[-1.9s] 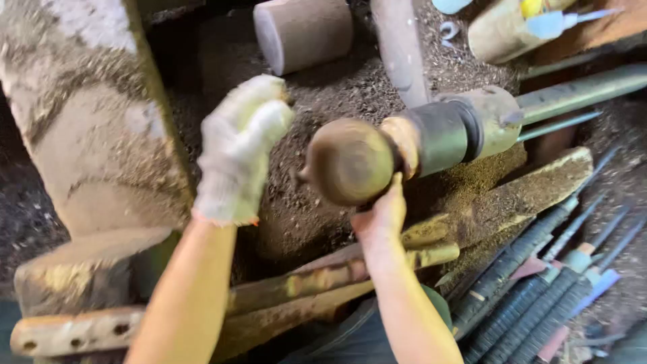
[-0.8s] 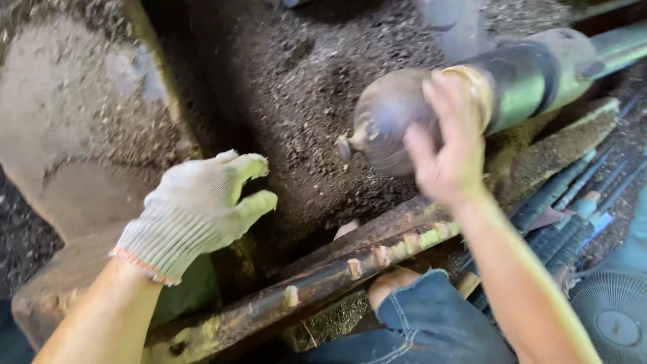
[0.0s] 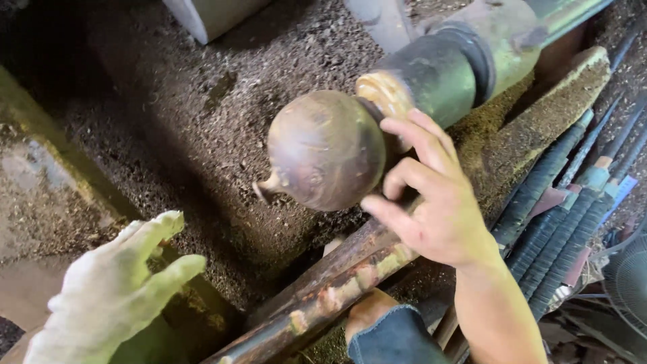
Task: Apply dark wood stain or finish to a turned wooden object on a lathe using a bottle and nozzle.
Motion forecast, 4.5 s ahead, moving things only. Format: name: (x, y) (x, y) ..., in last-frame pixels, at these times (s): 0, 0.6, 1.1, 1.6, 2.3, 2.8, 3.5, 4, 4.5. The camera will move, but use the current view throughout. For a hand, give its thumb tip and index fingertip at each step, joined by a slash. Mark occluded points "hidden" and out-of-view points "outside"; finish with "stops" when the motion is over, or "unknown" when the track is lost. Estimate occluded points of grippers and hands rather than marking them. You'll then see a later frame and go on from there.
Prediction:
round turned wooden vase: (326, 151) (328, 137) (328, 143) (328, 143) (328, 143) (328, 143) (323, 140) (320, 148) (319, 140)
left hand: (218, 256)/(187, 201) (338, 202)/(307, 84) (249, 230)/(211, 164) (232, 242)/(206, 186) (237, 234)/(214, 181) (257, 232)/(219, 168) (295, 236)/(273, 174) (287, 213)/(263, 172) (296, 219)/(268, 174)
right hand: (373, 202)/(393, 192) (399, 203)/(412, 214) (354, 222)/(375, 225) (380, 194)/(398, 202) outside outside (382, 91)/(393, 71) (366, 80)/(374, 73) (378, 81)/(382, 68)

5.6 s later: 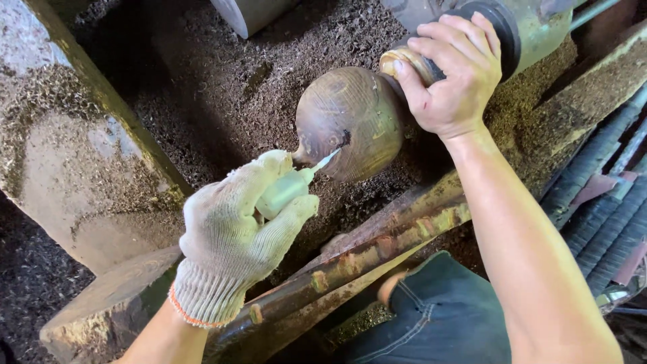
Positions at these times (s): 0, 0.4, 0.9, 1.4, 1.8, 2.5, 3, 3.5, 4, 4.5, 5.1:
round turned wooden vase: (350, 123) (349, 122) (348, 123) (353, 125) (349, 125) (347, 123) (345, 130) (345, 130) (345, 130) (345, 130) (351, 142)
small squeeze bottle with long nozzle: (285, 191) (287, 189) (301, 185) (326, 174) (340, 164) (366, 191) (284, 225) (212, 228) (190, 239) (193, 242) (189, 234)
left hand: (309, 199)/(286, 157) (313, 198)/(290, 156) (330, 190)/(300, 148) (351, 178)/(317, 144) (362, 159)/(333, 127) (390, 189)/(362, 159) (311, 223)/(270, 191) (227, 234)/(196, 202) (219, 245)/(175, 211) (217, 245)/(192, 208) (200, 237)/(168, 205)
right hand: (405, 64)/(414, 51) (412, 61)/(418, 50) (451, 43)/(447, 27) (473, 63)/(475, 40) (469, 63)/(473, 43) (470, 58)/(475, 35) (502, 89)/(497, 84) (391, 195)/(383, 170) (315, 212)/(306, 210) (302, 255)/(291, 242) (328, 106)/(342, 77)

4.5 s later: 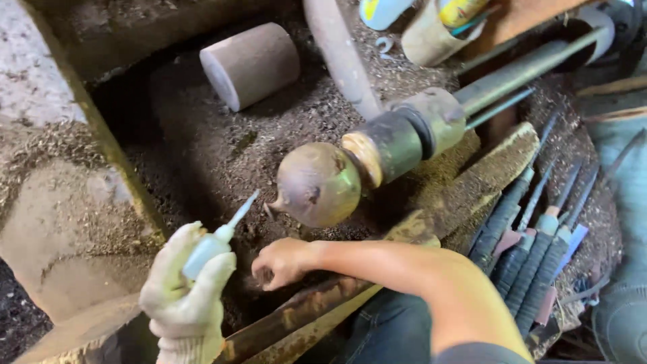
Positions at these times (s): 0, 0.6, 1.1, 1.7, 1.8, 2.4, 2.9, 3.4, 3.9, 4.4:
small squeeze bottle with long nozzle: (206, 255) (200, 250) (203, 248) (202, 253) (195, 255) (195, 226) (200, 222) (266, 224) (225, 209) (233, 214)
left hand: (227, 257)/(207, 228) (211, 252)/(186, 225) (217, 251)/(187, 224) (219, 257)/(189, 227) (218, 256)/(185, 228) (217, 239)/(190, 196) (213, 232)/(193, 194) (286, 231)/(268, 195) (237, 217)/(231, 184) (244, 220)/(236, 186)
right hand: (273, 291)/(262, 279) (311, 160)/(319, 142) (305, 209)/(304, 184) (299, 162)/(302, 154) (281, 187)/(293, 185) (309, 168)/(303, 157) (282, 204)/(280, 181) (379, 128)/(382, 117) (350, 183)/(351, 143) (371, 203)/(388, 167)

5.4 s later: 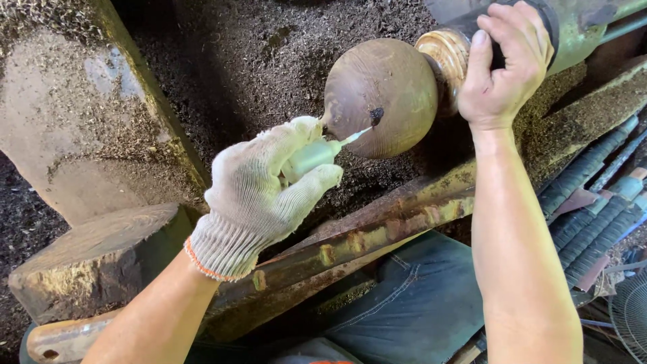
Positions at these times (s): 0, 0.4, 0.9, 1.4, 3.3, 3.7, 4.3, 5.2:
small squeeze bottle with long nozzle: (311, 158) (311, 161) (314, 145) (307, 145) (304, 166) (301, 165) (297, 166) (293, 162)
left hand: (337, 171)/(325, 124) (337, 173)/(320, 124) (338, 156)/(318, 110) (331, 159)/(309, 112) (330, 179)/(307, 133) (324, 176)/(304, 132) (322, 178)/(301, 134) (321, 175)/(295, 125)
right hand: (481, 37)/(480, 24) (484, 35)/(484, 22) (488, 40)/(485, 26) (489, 40)/(485, 25) (494, 36)/(486, 27) (489, 27)/(481, 36) stops

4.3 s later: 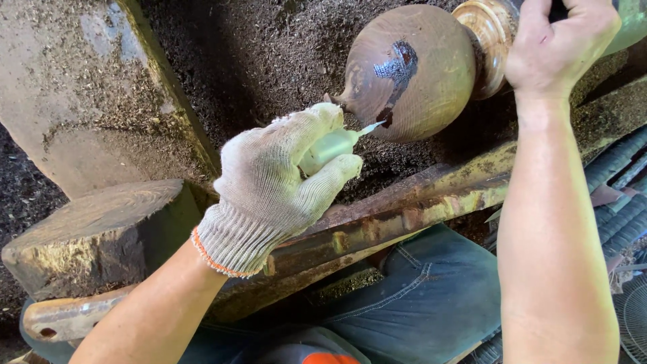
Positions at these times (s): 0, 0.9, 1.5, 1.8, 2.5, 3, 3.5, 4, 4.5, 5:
round turned wooden vase: (409, 73) (406, 76) (411, 77) (384, 83) (384, 83) (384, 83) (376, 89) (393, 97) (378, 92) (324, 97)
small squeeze bottle with long nozzle: (329, 149) (325, 145) (316, 147) (264, 131) (92, 42) (76, 41) (70, 34) (95, 60) (100, 62) (118, 72)
left hand: (355, 163)/(335, 113) (356, 160)/(331, 102) (343, 161)/(318, 111) (295, 144)/(274, 101) (138, 78)/outside (110, 71)/outside (111, 64)/outside (135, 84)/outside (128, 95)/(99, 1) (164, 107)/(108, 10)
right hand: (546, 1)/(535, 13) outside/(530, 2) outside (537, 45)/(517, 76) (286, 81)/(267, 87) (220, 202)/(202, 180) (354, 118)/(336, 100) (365, 109)/(377, 117) (383, 119)/(360, 97) (394, 15)/outside

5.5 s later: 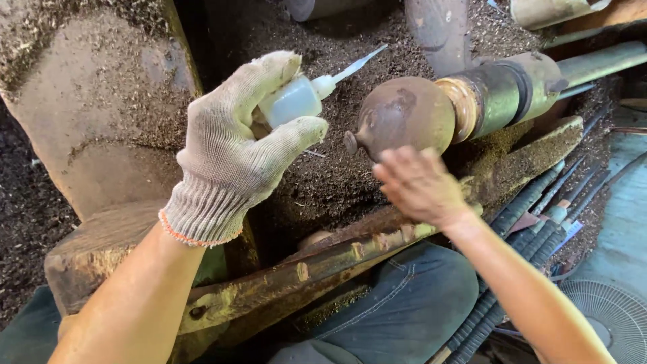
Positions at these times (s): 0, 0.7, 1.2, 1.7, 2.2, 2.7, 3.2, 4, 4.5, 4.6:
round turned wooden vase: (406, 121) (418, 126) (423, 125) (417, 125) (413, 125) (408, 124) (383, 128) (411, 132) stops
small squeeze bottle with long nozzle: (292, 102) (363, 159) (361, 169) (358, 170) (350, 179) (350, 178) (302, 210) (443, 200) (467, 193) (474, 184)
left hand: (319, 127)/(291, 63) (379, 174)/(369, 131) (379, 182)/(368, 144) (375, 183)/(364, 142) (367, 194)/(354, 157) (368, 191)/(355, 153) (316, 226)/(293, 189) (464, 208)/(445, 179) (416, 245)/(412, 219) (409, 249)/(400, 228)
right hand: (388, 189)/(382, 166) (475, 110)/(454, 98) (468, 117)/(448, 105) (463, 112)/(446, 103) (461, 101)/(446, 99) (458, 99)/(445, 99) (443, 73)/(441, 72) (445, 224)/(428, 192) (466, 199)/(463, 178) (471, 187)/(470, 172)

